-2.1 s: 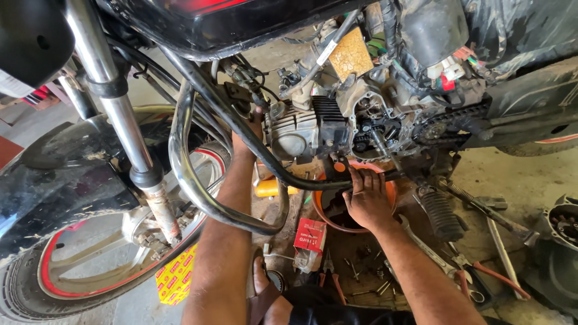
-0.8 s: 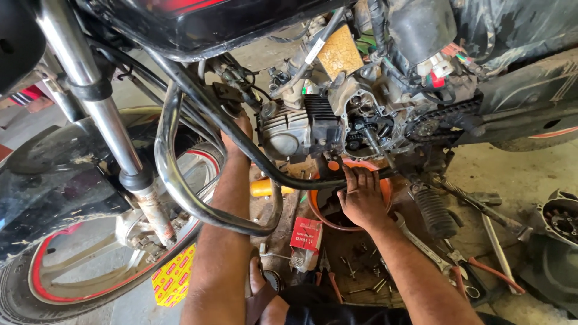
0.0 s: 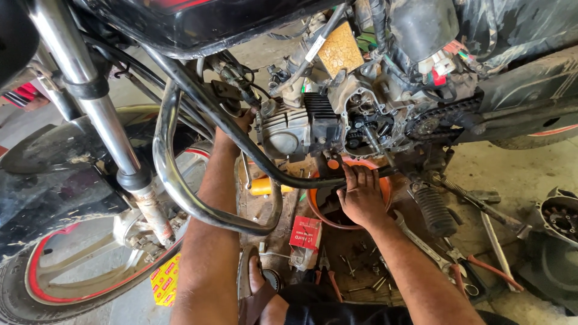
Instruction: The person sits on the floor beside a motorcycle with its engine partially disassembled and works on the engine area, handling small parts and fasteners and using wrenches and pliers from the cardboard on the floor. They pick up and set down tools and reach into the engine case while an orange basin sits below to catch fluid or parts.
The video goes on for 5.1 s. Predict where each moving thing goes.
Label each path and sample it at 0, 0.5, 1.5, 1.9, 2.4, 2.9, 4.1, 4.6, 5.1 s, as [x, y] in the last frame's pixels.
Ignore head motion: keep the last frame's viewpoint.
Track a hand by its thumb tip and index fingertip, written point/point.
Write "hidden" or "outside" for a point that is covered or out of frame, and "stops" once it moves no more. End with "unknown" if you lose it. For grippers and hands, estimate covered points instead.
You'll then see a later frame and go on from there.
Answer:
long silver ring spanner: [246, 168] [239, 166] [312, 230] [330, 245] [363, 282] stops
dark metal socket wrench: [294, 207] [294, 207] [294, 207] [294, 207] [294, 207] [305, 231] [315, 219] [293, 203] [299, 196]
left hand: [257, 108]/[251, 113] [255, 109]/[252, 111] [317, 210]/[317, 207] [361, 241]/[362, 242] [345, 228]/[348, 223] [283, 205]/[286, 207] [310, 211]/[316, 214] [270, 197]/[277, 194] [284, 190]/[277, 191]
right hand: [339, 190]/[349, 163] [340, 191]/[350, 163] [355, 181]/[353, 163] [354, 184]/[351, 162] [356, 185]/[351, 162] [344, 193]/[343, 185] [316, 229]/[318, 230] [362, 219]/[366, 218] [358, 213]/[362, 217]

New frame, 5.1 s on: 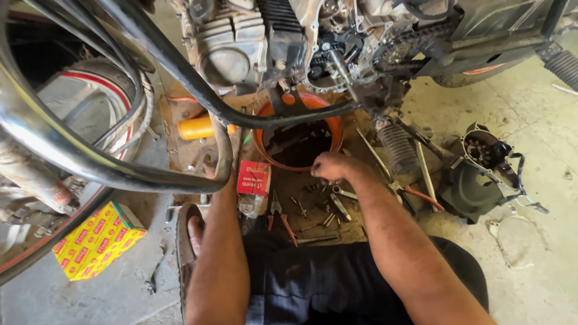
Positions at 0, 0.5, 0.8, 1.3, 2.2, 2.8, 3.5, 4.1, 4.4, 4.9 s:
dark metal socket wrench: [239, 153] [233, 143] [234, 148] [235, 139] stops
left hand: [219, 147]/[210, 148] [232, 156]/[233, 159] [235, 161]/[229, 156] [228, 152]/[226, 145] [189, 140]/[194, 138] [161, 169]/[166, 166] [210, 162]/[213, 162] [219, 160]/[211, 158] [227, 159]/[216, 157] [212, 157]/[211, 154]
right hand: [312, 172]/[315, 175] [309, 169]/[312, 171] [315, 161]/[314, 161] [411, 127]/[398, 123] [325, 214]/[322, 208] [302, 232]/[305, 229] [309, 178]/[313, 178] [325, 181]/[325, 184] [318, 188]/[319, 187] [336, 182]/[340, 185]

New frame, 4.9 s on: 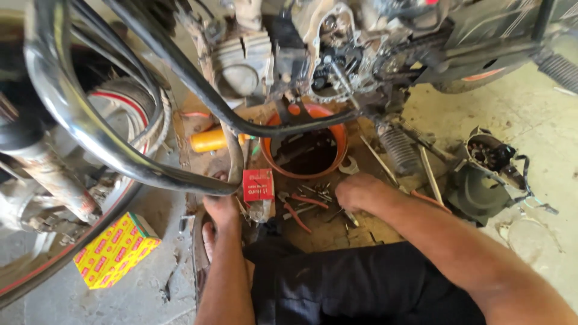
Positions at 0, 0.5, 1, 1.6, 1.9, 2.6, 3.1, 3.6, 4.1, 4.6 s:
long silver ring spanner: hidden [335, 108] [301, 70] [278, 53] [270, 44] [280, 49] [280, 29] [295, 24] [295, 38] [282, 41]
left hand: [225, 177]/[223, 174] [196, 85]/[173, 40] [88, 148]/[31, 140] [254, 52]/[235, 14] [271, 45]/[241, 27] [252, 43]/[241, 34] [249, 45]/[233, 28] [255, 36]/[239, 32] [253, 41]/[233, 30] [250, 46]/[234, 33]
right hand: [346, 198]/[349, 202] [351, 146]/[328, 144] [308, 106]/[283, 101] [292, 87]/[285, 60] [287, 110]/[298, 89] [305, 90]/[300, 63] [294, 61]/[304, 50] [354, 46]/[298, 25] [319, 78]/[304, 75] [296, 92]/[284, 70]

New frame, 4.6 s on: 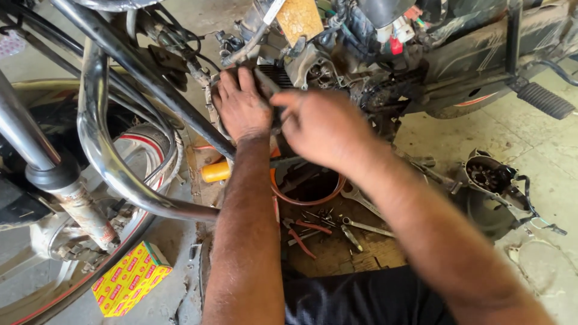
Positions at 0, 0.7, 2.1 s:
long silver ring spanner: [273, 88] [301, 72] [266, 95]
right hand: [291, 122]/[281, 104] [345, 68]/[334, 78] [265, 133]/[265, 125]

